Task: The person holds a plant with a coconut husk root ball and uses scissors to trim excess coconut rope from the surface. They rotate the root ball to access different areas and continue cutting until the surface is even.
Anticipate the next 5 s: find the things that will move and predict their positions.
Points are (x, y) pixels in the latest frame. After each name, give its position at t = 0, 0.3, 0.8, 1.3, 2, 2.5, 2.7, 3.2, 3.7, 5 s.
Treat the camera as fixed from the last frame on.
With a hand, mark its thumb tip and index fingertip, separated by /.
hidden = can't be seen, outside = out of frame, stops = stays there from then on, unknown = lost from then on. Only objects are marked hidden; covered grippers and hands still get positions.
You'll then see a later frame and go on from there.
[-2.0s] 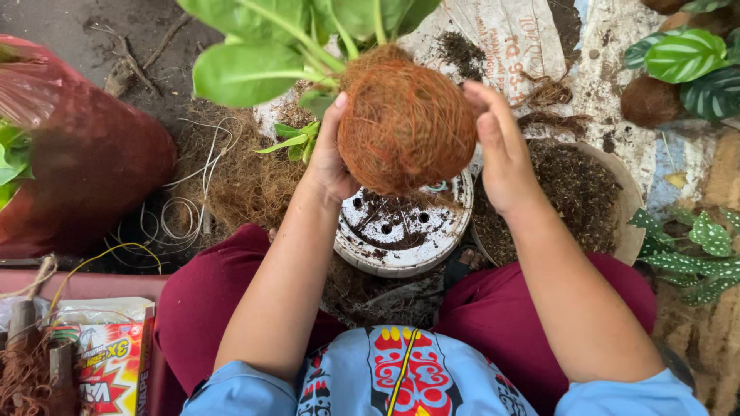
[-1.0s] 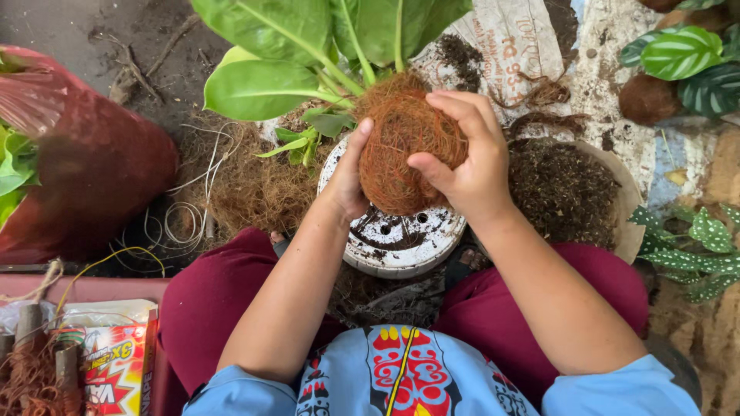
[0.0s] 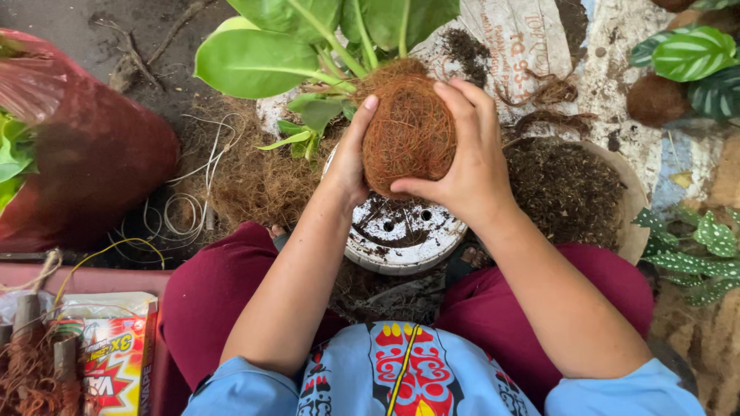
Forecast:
leafy plant with coconut husk root ball: (408, 132) (404, 124) (408, 126) (419, 124) (406, 134) (410, 147) (407, 150) (423, 135) (410, 119) (419, 125)
left hand: (366, 98)/(397, 102) (359, 100)/(381, 92) (370, 119)/(364, 91) (350, 124)/(345, 79) (344, 107)/(368, 95) (339, 112)/(384, 102) (324, 109)/(368, 103) (363, 105)/(400, 106) (344, 98)/(398, 90) (348, 108)/(387, 105)
right hand: (392, 190)/(441, 84) (400, 200)/(435, 84) (436, 151)/(450, 80) (480, 90)/(433, 84) (456, 93)/(424, 88) (463, 94)/(414, 98) (477, 100)/(437, 92) (493, 113)/(470, 86) (440, 152)/(438, 85) (507, 63)/(460, 53)

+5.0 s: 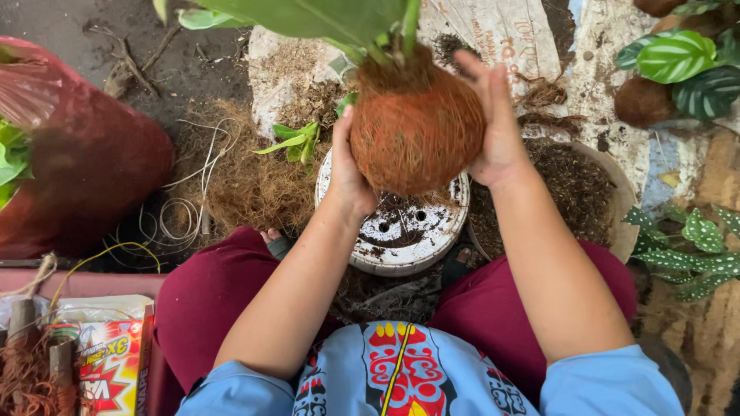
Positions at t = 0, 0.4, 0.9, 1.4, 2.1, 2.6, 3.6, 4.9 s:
leafy plant with coconut husk root ball: (416, 127) (409, 137) (417, 144) (425, 139) (416, 146) (423, 149) (419, 136) (412, 131)
left hand: (346, 110)/(384, 107) (323, 113)/(363, 105) (351, 118)/(387, 112) (373, 127)/(388, 120) (321, 129)/(365, 106) (358, 119)/(386, 102) (356, 120)/(373, 110) (342, 127)/(380, 113)
right hand: (503, 66)/(456, 56) (468, 105)/(435, 84) (488, 82)/(421, 94) (487, 90)/(441, 86) (485, 102)/(446, 89) (476, 98)/(435, 96) (482, 90)/(437, 88) (500, 106)/(458, 84)

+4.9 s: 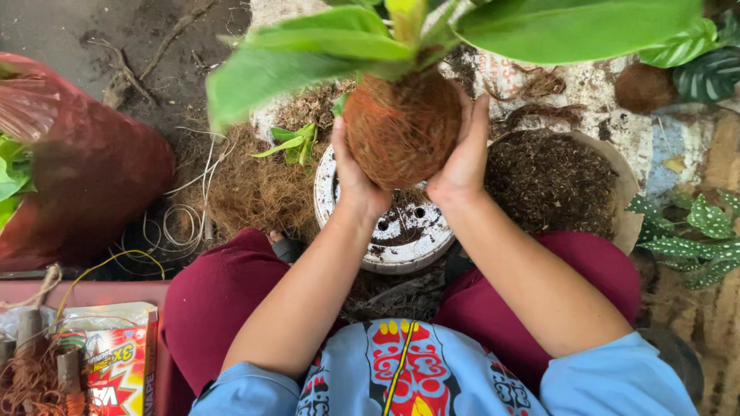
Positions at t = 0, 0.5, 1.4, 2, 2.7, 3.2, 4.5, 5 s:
leafy plant with coconut husk root ball: (402, 127) (415, 137) (378, 135) (378, 145) (374, 139) (390, 146) (381, 128) (374, 131)
small teal-handled scissors: hidden hidden (429, 174) hidden hidden (519, 177) (516, 191) (516, 191)
left hand: (333, 126)/(371, 110) (345, 108)/(395, 102) (314, 124)/(346, 100) (330, 142)/(334, 134) (341, 142)/(338, 136) (396, 171)/(356, 134) (393, 167)/(332, 111) (357, 139)/(328, 115)
right hand: (489, 97)/(447, 77) (472, 59)/(430, 79) (421, 106)/(410, 110) (406, 87)/(382, 76) (399, 122)/(390, 98) (523, 180)/(540, 159) (380, 149)/(402, 93) (410, 96)/(407, 91)

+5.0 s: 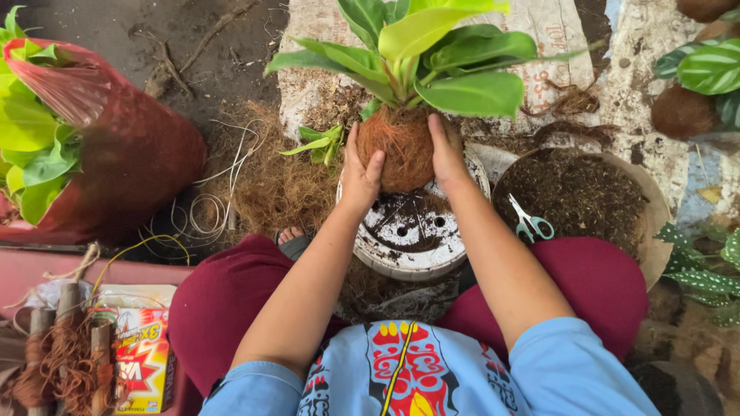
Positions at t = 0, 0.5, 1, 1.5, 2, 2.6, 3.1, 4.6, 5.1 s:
leafy plant with coconut husk root ball: (398, 146) (402, 138) (405, 135) (409, 141) (413, 141) (402, 135) (406, 121) (367, 100) (369, 101)
left hand: (381, 153)/(355, 128) (347, 127)/(361, 112) (349, 117)/(365, 106) (360, 114)/(390, 105) (363, 119)/(394, 110) (334, 124)/(381, 107) (354, 119)/(395, 117) (299, 112)/(349, 93) (303, 112)/(349, 97)
right hand: (436, 115)/(434, 109) (462, 100)/(440, 102) (453, 91)/(415, 95) (447, 111)/(416, 120) (461, 114)/(423, 112) (460, 114)/(450, 104) (381, 175)/(419, 111) (416, 192)/(427, 207) (445, 217)/(442, 231)

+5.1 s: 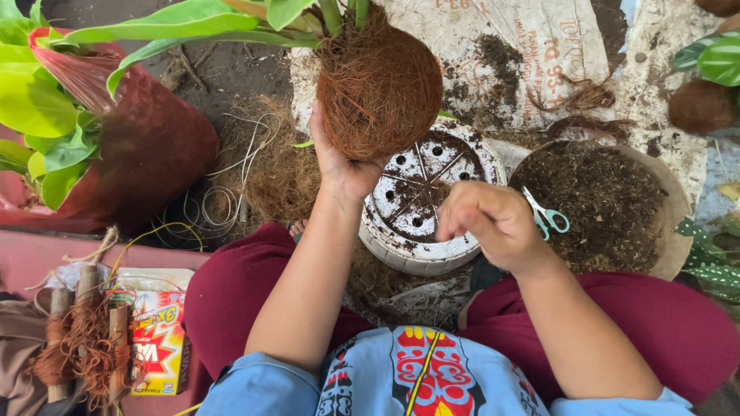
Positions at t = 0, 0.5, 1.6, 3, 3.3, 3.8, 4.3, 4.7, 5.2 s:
leafy plant with coconut husk root ball: (378, 92) (374, 90) (386, 99) (432, 152) (439, 153) (420, 146) (388, 123) (388, 117) (399, 125)
left hand: (310, 105)/(357, 88) (306, 105)/(354, 88) (318, 104)/(361, 91) (373, 126)/(411, 130) (377, 132)/(424, 132) (367, 133)/(403, 128) (333, 125)/(375, 100) (326, 124)/(366, 99) (328, 126)/(369, 103)
right hand: (456, 213)/(454, 228) (437, 216)/(442, 219) (504, 147)/(505, 159) (472, 127)/(477, 130) (485, 91)/(483, 93) (474, 109)/(473, 100) (410, 191)/(404, 194) (374, 241)/(390, 240) (411, 193)/(411, 222)

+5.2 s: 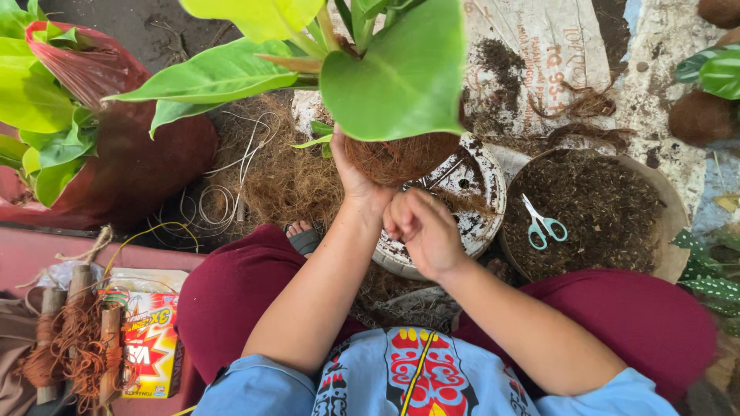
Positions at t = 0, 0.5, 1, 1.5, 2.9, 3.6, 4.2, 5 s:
leafy plant with coconut husk root ball: (400, 127) (414, 143) (418, 148) (413, 132) (414, 125) (426, 137) (414, 141) (436, 149)
left hand: (331, 126)/(371, 104) (347, 120)/(392, 107) (371, 125)/(407, 121) (355, 129)/(387, 117) (355, 133)/(386, 111) (358, 121)/(401, 110) (352, 122)/(391, 110) (376, 139)/(409, 132)
right hand: (412, 194)/(411, 223) (448, 159)/(423, 155) (481, 96)/(477, 104) (376, 207)/(375, 226) (381, 244)/(415, 250) (408, 184)/(439, 194) (489, 101)/(477, 119) (491, 97)/(485, 90)

